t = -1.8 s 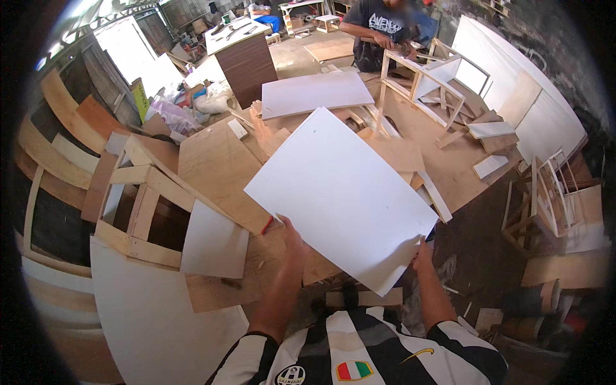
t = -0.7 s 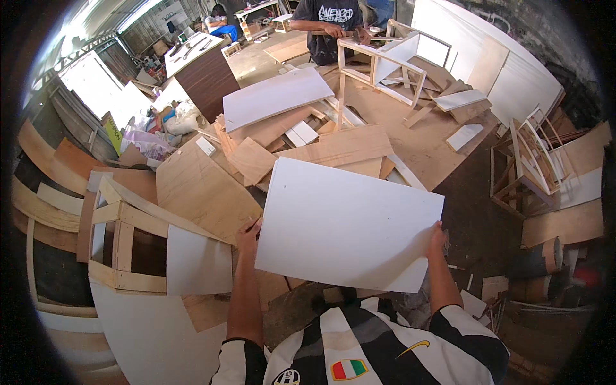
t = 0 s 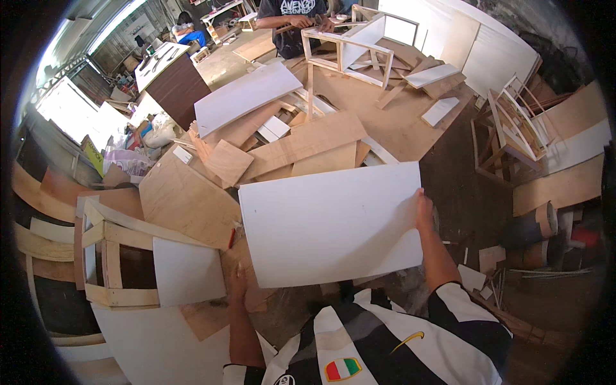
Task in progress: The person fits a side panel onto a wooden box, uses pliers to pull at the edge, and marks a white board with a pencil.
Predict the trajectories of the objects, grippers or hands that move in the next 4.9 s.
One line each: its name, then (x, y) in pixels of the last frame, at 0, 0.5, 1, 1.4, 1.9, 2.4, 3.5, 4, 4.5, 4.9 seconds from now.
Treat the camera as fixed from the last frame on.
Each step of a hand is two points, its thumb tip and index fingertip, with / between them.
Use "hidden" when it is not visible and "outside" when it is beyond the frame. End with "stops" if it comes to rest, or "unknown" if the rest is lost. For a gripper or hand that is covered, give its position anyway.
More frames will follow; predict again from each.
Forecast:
white rectangular board: (333, 226) (291, 251) (181, 328) (140, 337) (115, 337) (110, 315) (104, 314) (105, 315) (127, 326) (131, 324)
left hand: (244, 265)/(237, 263) (227, 292)/(224, 287) (169, 377)/(169, 367) outside/(150, 384) outside/(127, 384) (118, 384)/(119, 375) outside/(117, 375) outside/(119, 381) outside outside
right hand: (420, 188)/(412, 200) (382, 159)/(382, 165) (172, 203)/(170, 184) (90, 222)/(90, 202) (113, 242)/(103, 221) (111, 215)/(107, 207) (115, 230)/(110, 220) (116, 246)/(109, 236) (99, 217)/(98, 208) (102, 235)/(100, 226)

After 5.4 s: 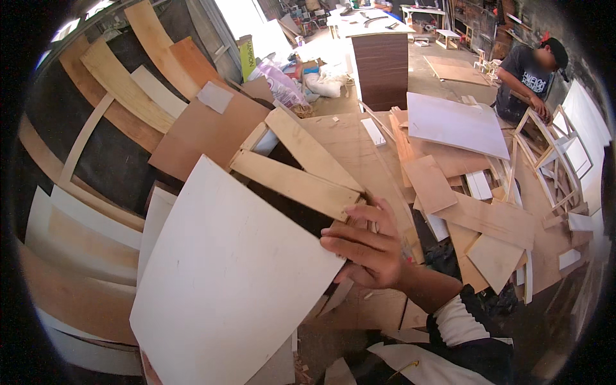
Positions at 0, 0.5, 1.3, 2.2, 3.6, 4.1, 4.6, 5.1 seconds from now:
white rectangular board: (229, 277) (219, 274) (216, 279) (214, 271) (208, 307) (210, 344) (200, 346) (205, 332)
left hand: (148, 330)/(155, 320) (149, 336)/(155, 326) (150, 331)/(155, 320) (149, 325)/(153, 317) (134, 330)/(144, 315) (142, 332)/(149, 332) (142, 334)/(148, 334) (153, 332)/(145, 327)
right hand: (331, 281)/(326, 243) (357, 190)/(351, 178) (363, 176)/(359, 156) (353, 178)/(352, 159) (381, 289)/(390, 281) (337, 354)/(349, 348) (287, 345)/(292, 325) (236, 341)/(262, 319)

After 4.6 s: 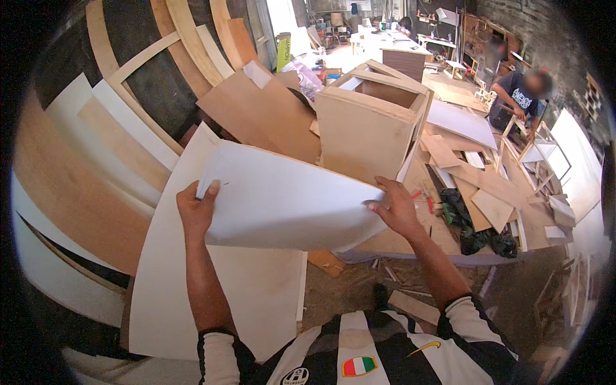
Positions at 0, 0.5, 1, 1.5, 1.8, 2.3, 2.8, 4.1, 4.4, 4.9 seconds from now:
white rectangular board: (287, 200) (307, 175) (308, 122) (347, 97) (348, 103) (347, 106) (352, 106) (359, 102) (364, 100) (368, 97)
left hand: (215, 179)/(213, 190) (205, 205)/(186, 210) (271, 167)/(274, 159) (295, 109)/(299, 109) (298, 116)/(302, 115) (295, 118)/(300, 118) (299, 115)/(304, 115) (300, 120)/(284, 114) (388, 149)/(379, 136) (402, 161)/(389, 130)
right hand: (369, 208)/(379, 181) (364, 151)/(378, 145) (385, 66)/(387, 52) (422, 75)/(416, 75) (415, 83)/(408, 83) (415, 87)/(410, 85) stops

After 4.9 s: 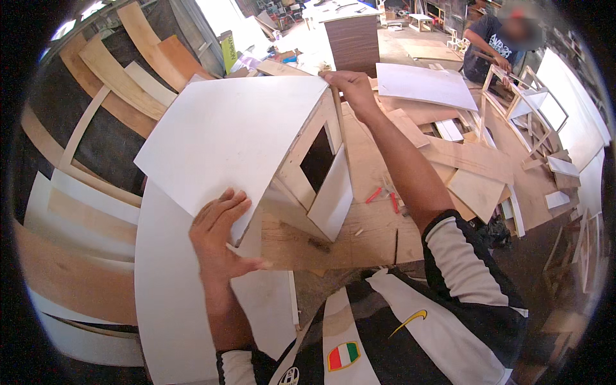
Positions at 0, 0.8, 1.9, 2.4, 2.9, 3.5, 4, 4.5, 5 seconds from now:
white rectangular board: (229, 144) (233, 131) (234, 126) (238, 117) (232, 122) (237, 122) (234, 127) (230, 131) (237, 131)
left hand: (272, 235)/(243, 201) (293, 152)/(270, 129) (283, 154)/(267, 130) (275, 161)/(264, 137) (273, 174)/(261, 150) (275, 163)/(264, 139) (277, 184)/(250, 169) (213, 231)/(217, 223) (219, 235)/(221, 225)
right hand: (328, 76)/(322, 76) (332, 82)/(317, 75) (323, 93)/(310, 77) (316, 101)/(306, 86) (304, 99)/(298, 94) (306, 97)/(301, 89) (311, 90)/(303, 83) (307, 94)/(298, 88) (307, 96)/(299, 90)

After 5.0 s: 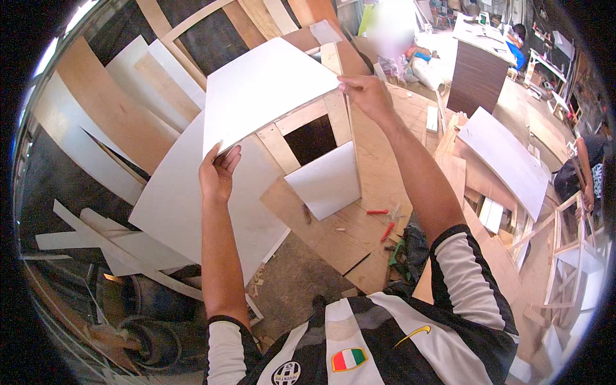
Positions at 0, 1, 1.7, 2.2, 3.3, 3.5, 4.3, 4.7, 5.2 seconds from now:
white rectangular board: (265, 89) (245, 90) (267, 99) (407, 168) (439, 242) (438, 240) (411, 232) stops
wooden box with open frame sides: (308, 142) (308, 142) (308, 142) (308, 142) (308, 142) (307, 115) (364, 142) (376, 144) (379, 132)
left hand: (215, 147)/(223, 143) (219, 147)/(225, 139) (237, 181)/(240, 167) (329, 228)/(333, 218) (269, 161)/(277, 162) (260, 156)/(267, 155) (301, 143)/(312, 146) (305, 157)/(314, 157) (301, 144)/(318, 141)
right hand: (340, 88)/(339, 80) (343, 89)/(347, 78) (386, 114)/(383, 115) (454, 243)/(448, 237) (445, 296)/(445, 305) (444, 292)/(451, 300) (372, 218)/(372, 208) (381, 204)/(383, 197) (399, 187)/(401, 181)

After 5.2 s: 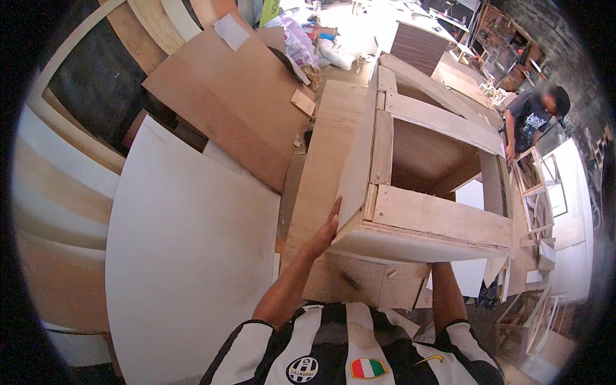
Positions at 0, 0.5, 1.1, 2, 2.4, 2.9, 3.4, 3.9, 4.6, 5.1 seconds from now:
wooden box with open frame sides: (424, 173) (425, 181) (406, 180) (424, 180) (424, 186) (425, 194) (424, 199) (446, 234) (470, 280) hidden
left hand: (337, 219)/(341, 200) (347, 201)/(347, 180) (349, 180)/(346, 150) (382, 139)/(389, 103) (381, 138)/(387, 106) (386, 166)/(396, 145) (372, 185)/(378, 158) (454, 275)/(467, 228) (476, 320)/(474, 315) (461, 338)/(455, 337)
right hand: (455, 224)/(443, 211) (462, 213)/(450, 199) (472, 206)/(459, 189) (485, 233)/(450, 175) (523, 211)/(510, 169) (495, 214)/(496, 193) (503, 204)/(501, 189) (500, 230)/(493, 225) (483, 322)/(480, 319) (462, 364)/(459, 363)

